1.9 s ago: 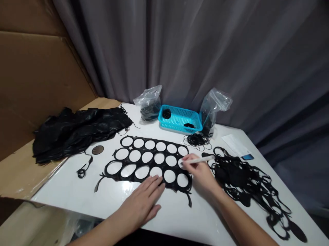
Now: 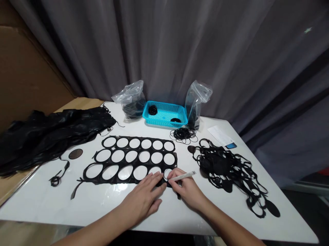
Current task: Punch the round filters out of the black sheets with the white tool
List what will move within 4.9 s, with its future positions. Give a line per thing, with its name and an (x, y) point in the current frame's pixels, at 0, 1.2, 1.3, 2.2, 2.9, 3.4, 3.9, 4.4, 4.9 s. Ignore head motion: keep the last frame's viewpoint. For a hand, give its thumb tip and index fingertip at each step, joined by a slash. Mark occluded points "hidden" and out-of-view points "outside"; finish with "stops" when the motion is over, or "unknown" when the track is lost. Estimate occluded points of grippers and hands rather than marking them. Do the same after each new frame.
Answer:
white pen-like tool: (182, 176) (187, 180) (187, 180) (198, 145) (210, 147) (184, 152) (181, 160) (192, 138) (188, 140)
bunch of thin black rings: hidden hidden hidden (184, 152) (185, 156) (173, 153) (169, 158) (182, 141) (174, 145)
left hand: (156, 198)/(168, 185) (161, 201)/(170, 186) (161, 201)/(170, 186) (160, 205)/(171, 189) (161, 194)/(176, 182) (165, 185)/(169, 169) (166, 188)/(171, 172) (163, 190)/(171, 174) (166, 169)/(171, 156)
right hand: (171, 179)/(171, 184) (173, 180)/(175, 187) (173, 179)/(175, 186) (190, 145)/(191, 150) (194, 146)/(197, 151) (173, 154)/(174, 157) (171, 162)/(171, 165) (188, 138)/(186, 140) (181, 140)/(184, 145)

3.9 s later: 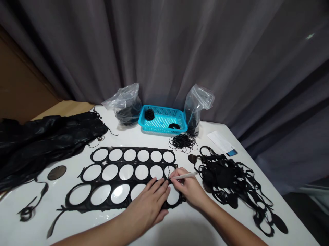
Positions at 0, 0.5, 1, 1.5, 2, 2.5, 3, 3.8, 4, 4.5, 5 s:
white pen-like tool: (184, 176) (194, 148) (191, 151) (185, 153) (181, 158) (194, 138) (174, 150) (183, 138) (185, 136) (170, 174) (170, 177)
bunch of thin black rings: (170, 173) (184, 151) (175, 157) (171, 156) (169, 158) (165, 157) (160, 156) (167, 143) (174, 143) (155, 175) (155, 176)
left hand: (168, 209)/(173, 190) (165, 213)/(174, 193) (167, 186)/(172, 170) (168, 190)/(171, 172) (170, 191)/(171, 173) (169, 191)/(172, 174) (154, 180)/(156, 165) (152, 182)/(156, 168) (152, 181)/(156, 166) (149, 202)/(156, 186) (149, 203)/(156, 186)
right hand: (173, 178)/(173, 182) (190, 147)/(188, 150) (183, 151)/(186, 156) (175, 155)/(176, 159) (171, 161)/(171, 164) (192, 136)/(190, 138) (164, 154)/(165, 158) (173, 142)/(171, 144) (180, 136)/(179, 139) (159, 179)/(160, 183) (158, 180)/(159, 185)

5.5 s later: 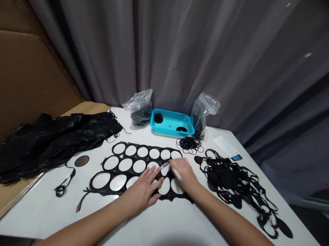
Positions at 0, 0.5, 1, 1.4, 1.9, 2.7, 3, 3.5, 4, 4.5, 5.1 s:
white pen-like tool: (175, 172) (188, 170) (180, 193) (179, 193) (173, 215) (164, 185) (164, 189) (161, 200) (171, 155) (166, 162) (164, 175)
bunch of thin black rings: (167, 165) (172, 171) (165, 189) (164, 190) (163, 190) (149, 189) (149, 190) (150, 186) (159, 159) (154, 166) (151, 172)
left hand: (158, 194)/(165, 180) (156, 210)/(162, 197) (159, 221)/(163, 201) (159, 219)/(164, 198) (160, 219)/(164, 200) (145, 222)/(149, 202) (146, 222)/(150, 202) (143, 221)/(151, 203) (147, 200)/(154, 184) (151, 204)/(156, 188) (151, 202)/(153, 181)
right hand: (173, 167)/(170, 167) (176, 173)/(176, 177) (168, 196)/(167, 200) (167, 195)/(166, 197) (166, 206)/(159, 204) (151, 192)/(152, 197) (152, 195)/(151, 198) (158, 186)/(153, 187) (162, 158)/(166, 163) (157, 168)/(160, 171) (155, 177)/(155, 182)

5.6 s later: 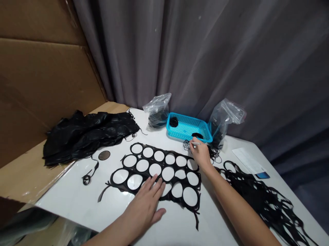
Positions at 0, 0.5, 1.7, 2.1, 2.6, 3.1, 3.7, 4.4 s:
white pen-like tool: (195, 146) (181, 157) (203, 140) (186, 154) (175, 144) (166, 154) (160, 168) (162, 141)
bunch of thin black rings: (188, 145) (169, 158) (184, 145) (170, 159) (161, 150) (155, 155) (155, 155) (151, 149)
left hand: (164, 209)/(167, 185) (167, 182)/(168, 165) (168, 172)/(167, 157) (167, 158)/(169, 144) (151, 172)/(154, 159) (150, 176)/(154, 162) (149, 176)/(154, 162) (142, 172)/(142, 159)
right hand: (190, 142)/(189, 145) (171, 161)/(172, 163) (186, 143)/(195, 148) (175, 161)/(181, 161) (161, 149)/(168, 151) (156, 158)/(160, 160) (157, 160)/(155, 163) (149, 147)/(154, 149)

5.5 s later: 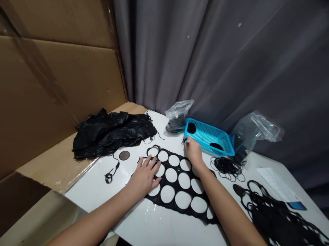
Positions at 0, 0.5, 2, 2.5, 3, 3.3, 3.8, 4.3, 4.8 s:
white pen-like tool: hidden (165, 151) (161, 159) (157, 166) (166, 138) (173, 154) (173, 170) (172, 171) (169, 183)
bunch of thin black rings: (185, 142) (154, 153) (149, 162) (144, 165) (161, 139) (160, 156) (158, 167) (157, 168) (156, 171)
left hand: (160, 177)/(161, 163) (152, 169)/(151, 158) (146, 186)/(146, 175) (147, 187)/(147, 174) (147, 187)/(147, 175) (147, 187)/(149, 175) (158, 195)/(160, 179) stops
right hand: (188, 142)/(187, 144) (154, 154)/(158, 158) (150, 165)/(155, 168) (148, 169)/(152, 173) (165, 139)/(163, 141) (163, 156)/(167, 161) (161, 173)/(165, 177) (161, 174)/(164, 178) (160, 179)/(158, 184)

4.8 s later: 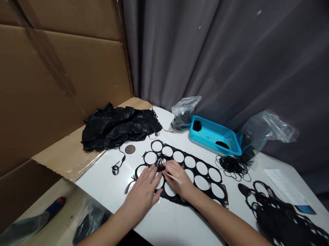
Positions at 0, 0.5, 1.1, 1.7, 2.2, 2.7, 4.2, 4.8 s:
white pen-like tool: (173, 178) (198, 146) (190, 174) (208, 149) (210, 161) (188, 192) (203, 181) (180, 176)
black sheet with round holes: (173, 175) (175, 177) (176, 175) (178, 176) (177, 178) (177, 180) (182, 178) (182, 178)
bunch of thin black rings: (160, 165) (188, 145) (175, 168) (197, 148) (192, 162) (173, 187) (182, 186) (169, 178)
left hand: (160, 187)/(163, 174) (160, 184)/(163, 174) (170, 192)/(175, 179) (170, 192)/(175, 179) (166, 205)/(171, 192) (164, 214)/(171, 198) (174, 178)/(176, 168) (158, 193)/(166, 182)
right hand: (164, 173)/(162, 177) (187, 146)/(191, 150) (177, 173)/(180, 178) (201, 148)/(200, 151) (194, 163)/(201, 166) (174, 194)/(180, 201) (191, 183)/(194, 183) (181, 176)/(183, 174)

